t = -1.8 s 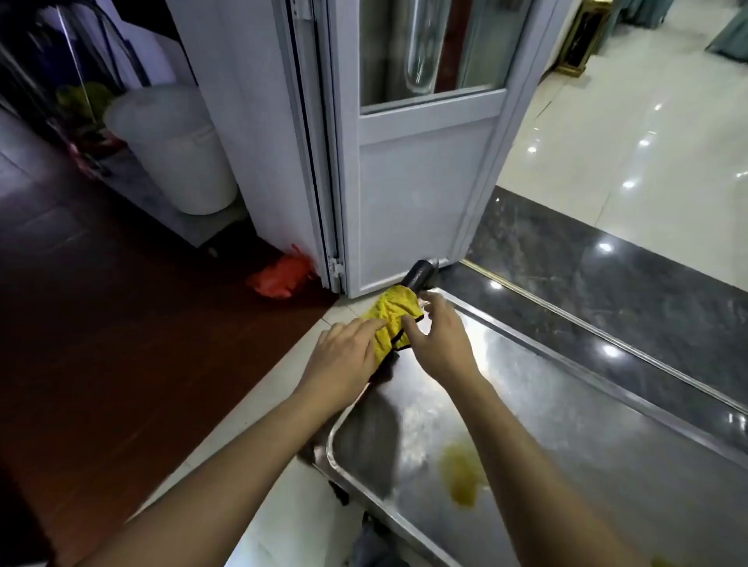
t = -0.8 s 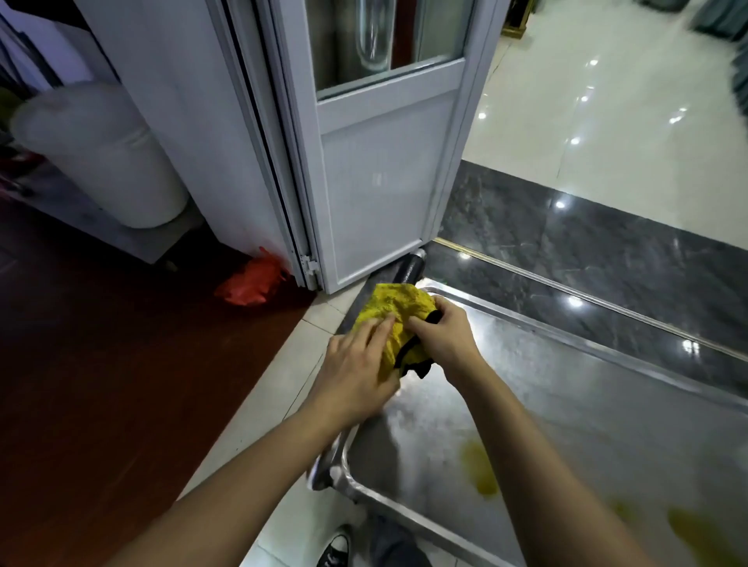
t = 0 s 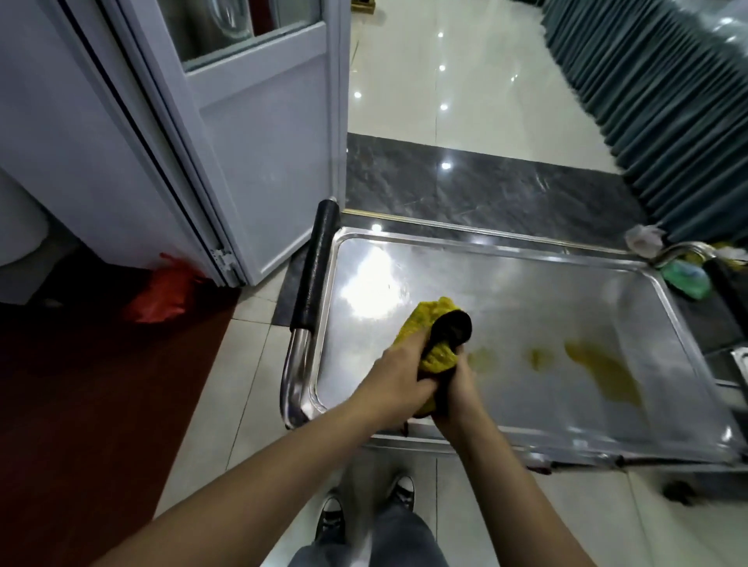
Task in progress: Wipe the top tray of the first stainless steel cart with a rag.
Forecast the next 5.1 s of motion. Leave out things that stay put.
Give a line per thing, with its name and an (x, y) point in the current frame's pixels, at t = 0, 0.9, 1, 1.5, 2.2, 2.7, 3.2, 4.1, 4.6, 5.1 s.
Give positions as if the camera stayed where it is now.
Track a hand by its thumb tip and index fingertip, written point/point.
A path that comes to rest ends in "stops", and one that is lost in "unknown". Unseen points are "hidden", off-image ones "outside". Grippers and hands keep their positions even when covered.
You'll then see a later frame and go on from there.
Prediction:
yellow and black rag: (435, 341) (397, 385) (390, 368) (369, 354) (367, 289) (367, 318) (462, 396) (448, 331) (376, 331) (364, 358)
left hand: (431, 374)/(441, 336) (350, 367)/(323, 343) (353, 368)/(323, 344) (354, 367)/(316, 344) (358, 368)/(317, 348) (357, 364)/(314, 346) (354, 366)/(317, 345) (358, 368)/(320, 347) (356, 370)/(317, 347) (355, 371)/(313, 350)
right hand: (444, 334)/(413, 337) (369, 399)/(367, 364) (366, 379)/(363, 348) (349, 362)/(344, 337) (345, 292)/(346, 273) (342, 332)/(343, 308) (441, 398)/(444, 372) (421, 326)/(433, 308) (353, 339)/(352, 313) (340, 363)/(337, 336)

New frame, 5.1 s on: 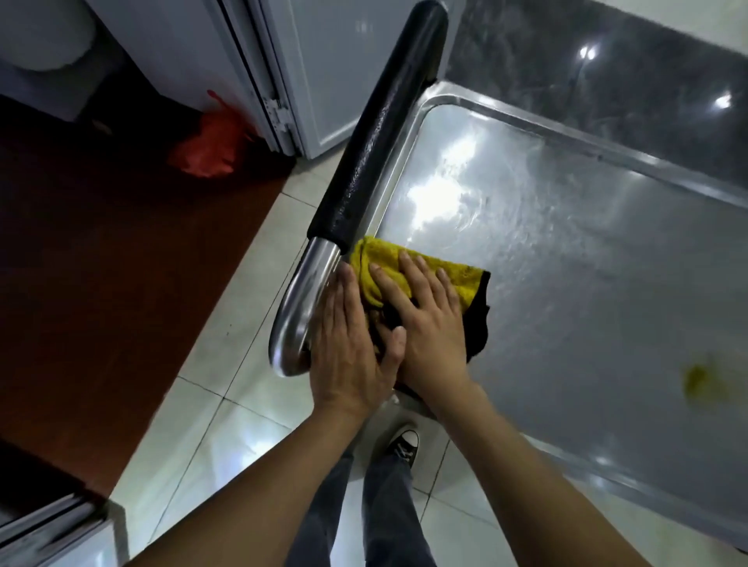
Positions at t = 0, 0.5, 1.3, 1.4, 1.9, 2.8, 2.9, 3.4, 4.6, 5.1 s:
yellow and black rag: (418, 299) (528, 157) (587, 278) (607, 236) (584, 302) (589, 356) (581, 387) (706, 460) (716, 416) (716, 414)
left hand: (401, 321)/(345, 269) (403, 321)/(359, 269) (495, 292)/(489, 246) (493, 292)/(489, 246) (493, 291)/(490, 248) (491, 289)/(485, 247) (491, 291)/(485, 248) (566, 346)/(567, 298) (666, 429)/(622, 366) (649, 420)/(612, 372)
right hand: (382, 297)/(387, 254) (492, 150)/(508, 124) (548, 280)/(558, 244) (572, 225)/(587, 192) (547, 298)/(559, 263) (548, 354)/(567, 315) (544, 383)/(558, 342) (661, 447)/(684, 409) (671, 396)/(690, 362) (665, 401)/(687, 366)

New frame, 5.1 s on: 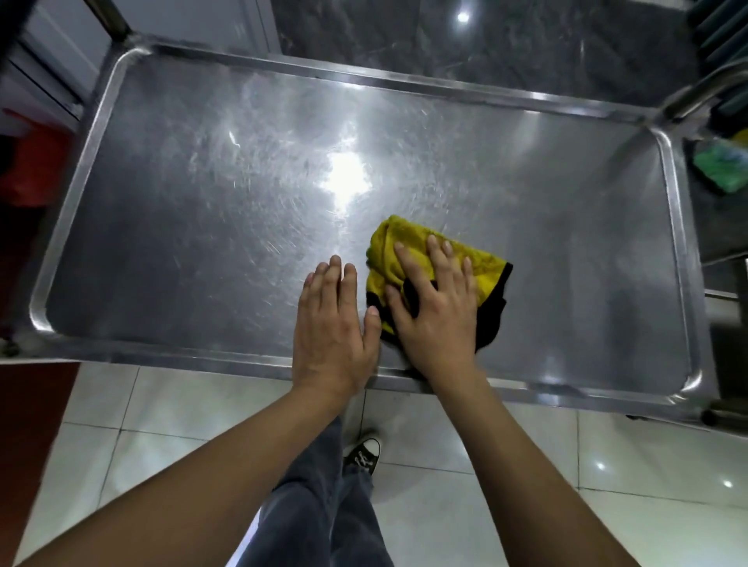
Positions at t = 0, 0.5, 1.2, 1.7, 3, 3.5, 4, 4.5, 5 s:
yellow and black rag: (436, 283) (455, 196) (596, 149) (440, 273) (662, 365) (537, 239) (630, 236) (528, 154) (651, 189)
left hand: (368, 304)/(346, 272) (367, 273)/(357, 232) (375, 273)/(369, 233) (367, 270)/(364, 236) (497, 323)/(496, 275) (494, 316)/(487, 270) (500, 319)/(496, 271) stops
right hand: (393, 284)/(406, 247) (410, 178)/(429, 150) (558, 129)/(587, 112) (405, 272)/(412, 233) (623, 340)/(656, 316) (500, 234)/(515, 200) (589, 213)/(614, 192) (497, 144)/(508, 117) (615, 174)/(635, 151)

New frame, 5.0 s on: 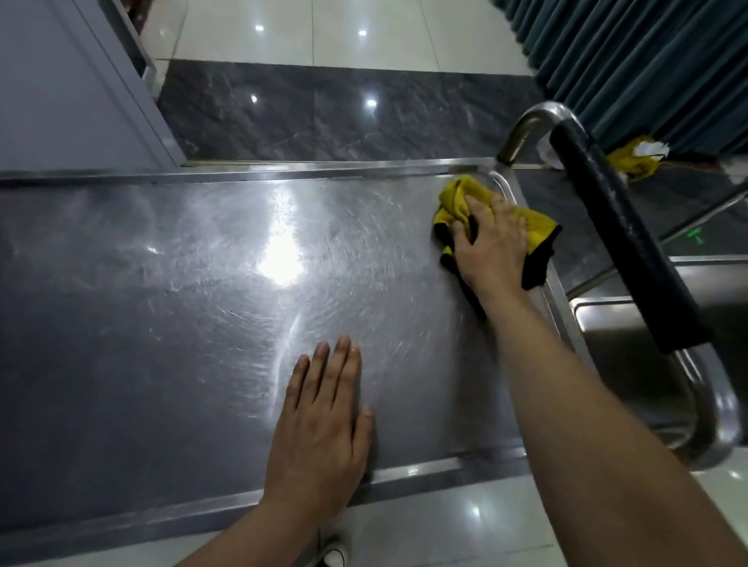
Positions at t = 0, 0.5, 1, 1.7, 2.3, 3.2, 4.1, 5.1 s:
yellow and black rag: (494, 231) (490, 218) (498, 370) (518, 404) (512, 411) outside outside (155, 239)
left hand: (364, 402)/(353, 346) (365, 406)/(353, 347) (361, 405)/(349, 346) (366, 403)/(351, 344) outside outside outside outside
right hand: (457, 224)/(472, 200) (451, 205)/(464, 181) (453, 370)/(463, 328) (473, 396)/(492, 355) (472, 402)/(501, 363) outside outside (111, 247)/(125, 212)

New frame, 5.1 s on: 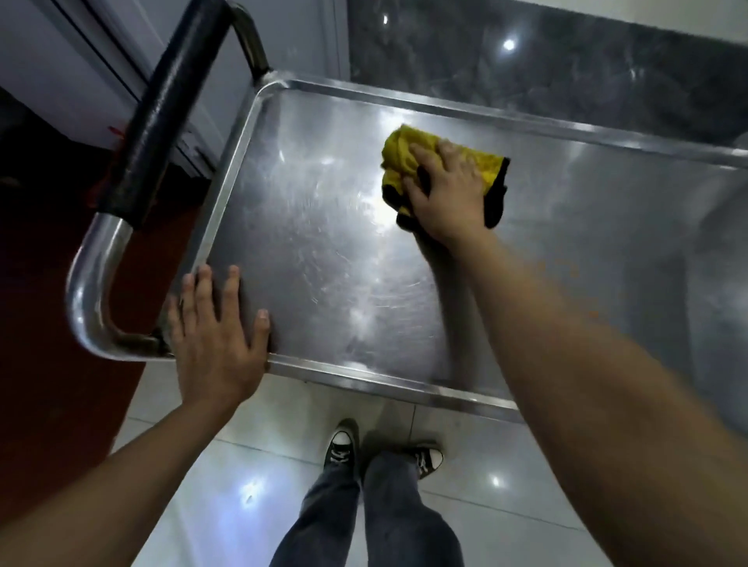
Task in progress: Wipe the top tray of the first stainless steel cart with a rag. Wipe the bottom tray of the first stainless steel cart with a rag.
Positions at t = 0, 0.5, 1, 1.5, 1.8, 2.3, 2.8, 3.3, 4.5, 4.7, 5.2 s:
yellow and black rag: (443, 179) (477, 345) (540, 265) (682, 209) outside (667, 380) (658, 438) (572, 519) (577, 389) (596, 371) (504, 364)
left hand: (258, 309)/(227, 270) (267, 310)/(231, 274) (451, 335)/(422, 290) (473, 327)/(425, 292) (474, 325)/(428, 290) (470, 325)/(430, 287) (478, 393)/(476, 357) (460, 501)/(460, 459) (465, 412)/(468, 383) stops
right hand: (411, 179)/(421, 148) (437, 350)/(446, 308) (514, 260)/(525, 227) (649, 198)/(666, 174) (713, 226)/(746, 206) (626, 370)/(640, 337) (628, 433)/(636, 395) (576, 536)/(591, 502) (577, 390)/(591, 374) (584, 372)/(599, 358) (477, 361)/(486, 338)

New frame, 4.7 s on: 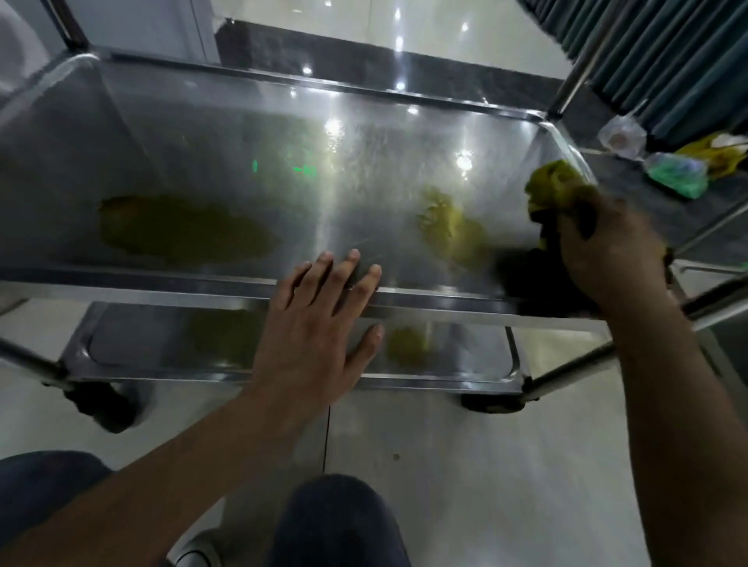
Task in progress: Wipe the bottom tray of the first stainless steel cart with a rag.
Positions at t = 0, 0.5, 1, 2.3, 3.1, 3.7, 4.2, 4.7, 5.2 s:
yellow and black rag: (573, 214) (424, 234) (572, 228) (430, 234) (246, 213) (68, 174) outside (197, 245) (68, 219)
left hand: (373, 321)/(365, 270) (368, 315)/(357, 267) (365, 307)/(342, 270) (19, 250)/outside outside outside outside outside outside
right hand: (556, 216)/(569, 195) (374, 229)/(384, 193) (522, 209)/(548, 193) (383, 223)/(392, 191) (180, 207)/(195, 170) outside outside (151, 259)/(148, 222) outside

